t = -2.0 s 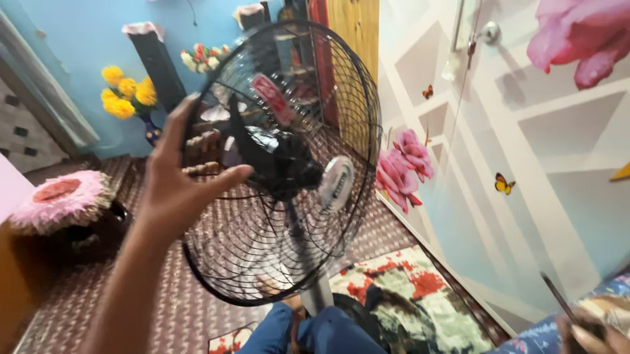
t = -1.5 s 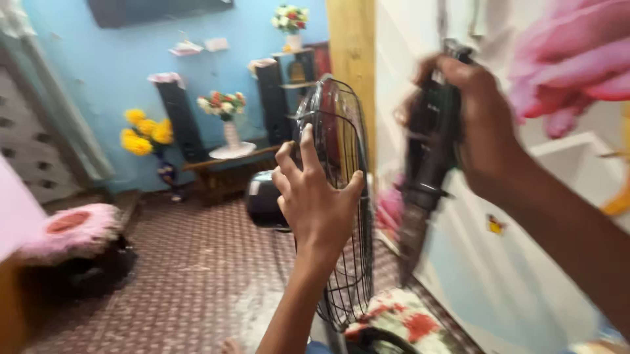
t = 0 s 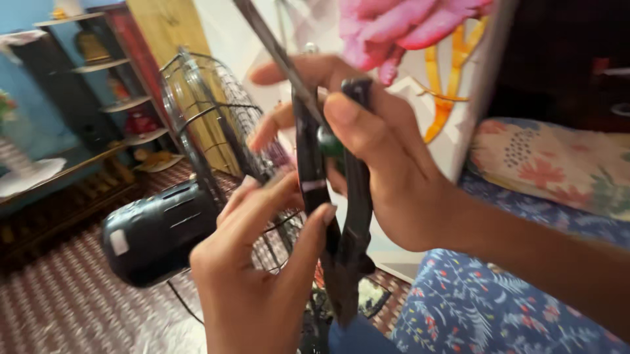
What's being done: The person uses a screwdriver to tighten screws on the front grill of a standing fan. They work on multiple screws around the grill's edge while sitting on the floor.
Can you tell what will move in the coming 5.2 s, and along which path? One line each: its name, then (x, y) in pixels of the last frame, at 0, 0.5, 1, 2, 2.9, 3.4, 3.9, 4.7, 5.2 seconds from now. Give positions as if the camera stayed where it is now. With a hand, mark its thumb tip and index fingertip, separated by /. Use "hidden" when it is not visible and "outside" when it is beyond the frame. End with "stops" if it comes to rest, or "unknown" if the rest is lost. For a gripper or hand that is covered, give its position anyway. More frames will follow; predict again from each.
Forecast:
black and red pliers: (340, 216) (190, 228) (148, 320) (145, 242) (202, 272) (188, 218) (176, 204) (177, 193) (182, 185)
green-handled screwdriver: (310, 103) (183, 67) (161, 140) (38, 193) (38, 174) (226, 147) (326, 222) (345, 266) (352, 236)
left hand: (319, 210)/(285, 159) (220, 204)/(185, 170) (194, 207)/(179, 178) (84, 276)/(178, 181) (187, 235)/(197, 196) (209, 186)/(187, 152) (179, 151)/(197, 169) (171, 136)/(194, 173) (189, 138)/(202, 174)
right hand: (323, 96)/(265, 79) (188, 96)/(168, 86) (176, 185)/(134, 119) (86, 238)/(84, 177) (54, 223)/(95, 155) (252, 183)/(237, 171) (357, 246)/(333, 221) (370, 280)/(335, 257) (365, 252)/(351, 248)

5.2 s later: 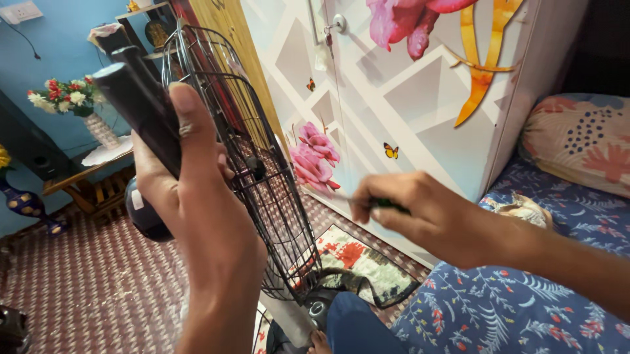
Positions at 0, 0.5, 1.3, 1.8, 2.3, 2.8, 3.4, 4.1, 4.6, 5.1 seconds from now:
black and red pliers: (159, 128) (198, 129) hidden hidden hidden hidden outside stops
green-handled screwdriver: (356, 201) (303, 141) (426, 136) (491, 303) (469, 272) (454, 223) (451, 204) (467, 202) (482, 214) (519, 303)
left hand: (181, 88)/(204, 128) (226, 94)/(218, 108) outside (469, 297)/(461, 261) (446, 283)/(432, 274) (357, 157)/(382, 200) (393, 140)/(406, 193) (445, 144)/(454, 191) (423, 137)/(433, 185) (511, 300)/(480, 249)
right hand: (366, 217)/(356, 213) (310, 148)/(306, 140) (436, 154)/(435, 173) (498, 312)/(483, 293) (501, 284)/(509, 271) (479, 248)/(470, 234) (468, 234)/(470, 223) (482, 232)/(480, 220) (492, 240)/(499, 240) (518, 313)/(524, 314)

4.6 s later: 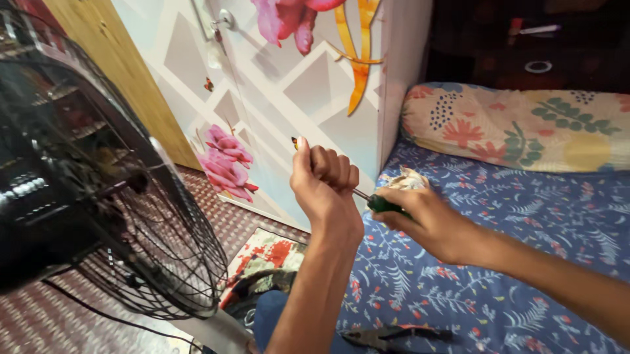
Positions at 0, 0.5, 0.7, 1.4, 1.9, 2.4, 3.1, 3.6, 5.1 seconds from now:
black and red pliers: (394, 337) (394, 337) (400, 326) (314, 315) outside outside outside outside (166, 346)
green-handled screwdriver: (362, 196) (421, 262) (426, 294) (375, 264) (287, 285) (224, 282) (241, 301) (243, 315) (224, 236)
left hand: (298, 137)/(315, 179) (413, 262)/(384, 225) (396, 305)/(375, 271) (292, 288)/(282, 298) (185, 340)/(174, 325) (156, 314)/(161, 340) (178, 317)/(198, 311) (196, 330)/(171, 298) outside/(192, 321)
right hand: (376, 216)/(383, 214) (422, 270)/(427, 270) (416, 306)/(423, 297) (368, 301)/(351, 268) outside/(240, 309) outside/(177, 300) outside/(177, 326) outside/(188, 314) (257, 235)/(220, 227)

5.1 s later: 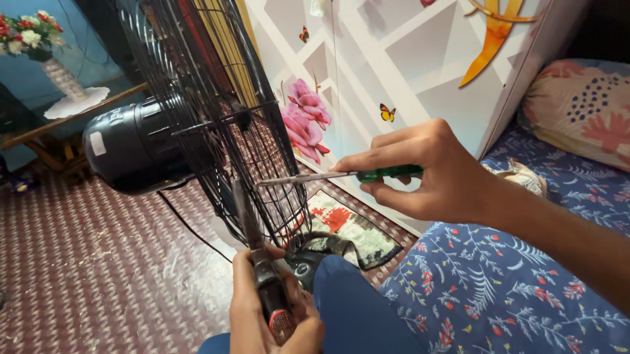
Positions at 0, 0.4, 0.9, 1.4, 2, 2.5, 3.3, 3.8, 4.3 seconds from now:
black and red pliers: (264, 267) (260, 265) (264, 259) (276, 262) (277, 259) (276, 264) (275, 258) (267, 259) (265, 251)
green-handled screwdriver: (340, 176) (330, 167) (342, 157) (344, 163) (342, 149) (346, 154) (352, 149) (335, 132) (343, 141)
left hand: (311, 307)/(281, 253) (303, 311)/(277, 251) (298, 308)/(283, 245) (319, 296)/(287, 245) (319, 301)/(289, 243) (323, 305)/(290, 248) (314, 302)/(291, 243) (306, 308)/(285, 245) (300, 298)/(283, 243)
right hand: (373, 186)/(340, 165) (365, 169)/(334, 160) (375, 162)/(342, 154) (373, 171)/(343, 158) (372, 161)/(349, 132) (371, 163)/(363, 149) (381, 154)/(376, 129) (341, 87)/(343, 113) (375, 139)/(383, 141)

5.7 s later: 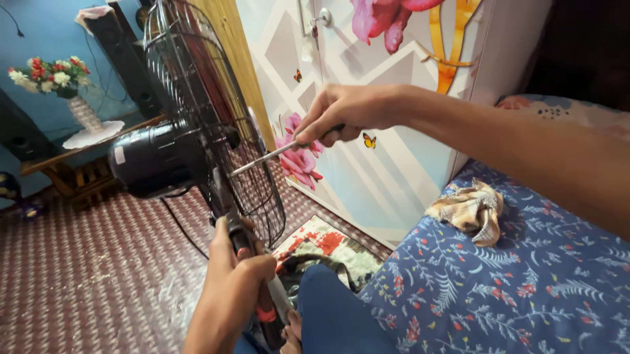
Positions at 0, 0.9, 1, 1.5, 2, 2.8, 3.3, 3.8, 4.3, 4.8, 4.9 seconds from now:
black and red pliers: (241, 241) (239, 238) (240, 237) (235, 238) (228, 235) (225, 247) (222, 269) (208, 287) (223, 291) (228, 290) (226, 279)
green-handled screwdriver: (290, 148) (287, 148) (289, 148) (287, 150) (289, 152) (279, 163) (275, 160) (267, 171) (269, 174) (267, 167) (265, 160)
left hand: (268, 261)/(254, 233) (271, 261)/(251, 229) (271, 262)/(251, 231) (269, 258)/(247, 228) (259, 254)/(242, 226) (239, 265)/(236, 259) (234, 260)/(231, 284) (214, 270)/(208, 288) (235, 284)/(230, 308) (240, 285)/(238, 307) (238, 287)/(237, 305)
right hand: (305, 144)/(304, 150) (297, 146)/(289, 151) (305, 155)/(289, 139) (304, 150)/(301, 152) (306, 149)/(305, 158) (295, 158)/(292, 161) (287, 159)/(287, 162) (284, 169)/(286, 173) (282, 168)/(283, 171) (286, 168)/(279, 152) (291, 167)/(279, 155)

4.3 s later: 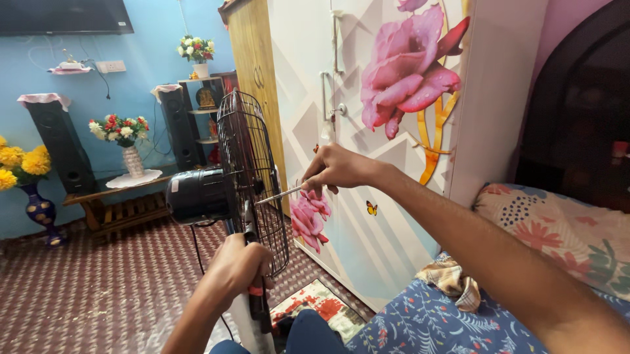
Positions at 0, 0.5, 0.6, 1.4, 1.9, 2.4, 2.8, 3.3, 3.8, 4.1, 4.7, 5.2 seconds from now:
black and red pliers: (254, 261) (258, 259) (257, 251) (258, 255) (260, 250) (257, 250) (259, 248) (263, 244) (262, 245) (262, 244) (265, 247) (266, 248)
green-handled screwdriver: (295, 190) (295, 186) (294, 182) (307, 195) (307, 185) (307, 195) (305, 189) (311, 196) (308, 193) (310, 192) (314, 204) (312, 194)
left hand: (262, 258)/(256, 273) (266, 256)/(262, 273) (265, 257)/(261, 272) (266, 261)/(255, 259) (270, 254)/(257, 252) (270, 255)/(259, 251) (273, 255)/(259, 250) (277, 257)/(261, 249) (277, 258)/(260, 246) (276, 259)/(261, 247) (277, 267)/(262, 248) (279, 268)/(264, 251)
right hand: (305, 186)/(304, 191) (307, 188)/(304, 179) (310, 188)/(303, 181) (321, 204)/(316, 186) (320, 190)/(311, 179) (318, 199)/(309, 195) (318, 195)/(310, 179) (322, 202)/(316, 198) (318, 199)/(301, 193) (323, 203)/(307, 192) (318, 206)/(311, 210) (329, 198)/(312, 187)

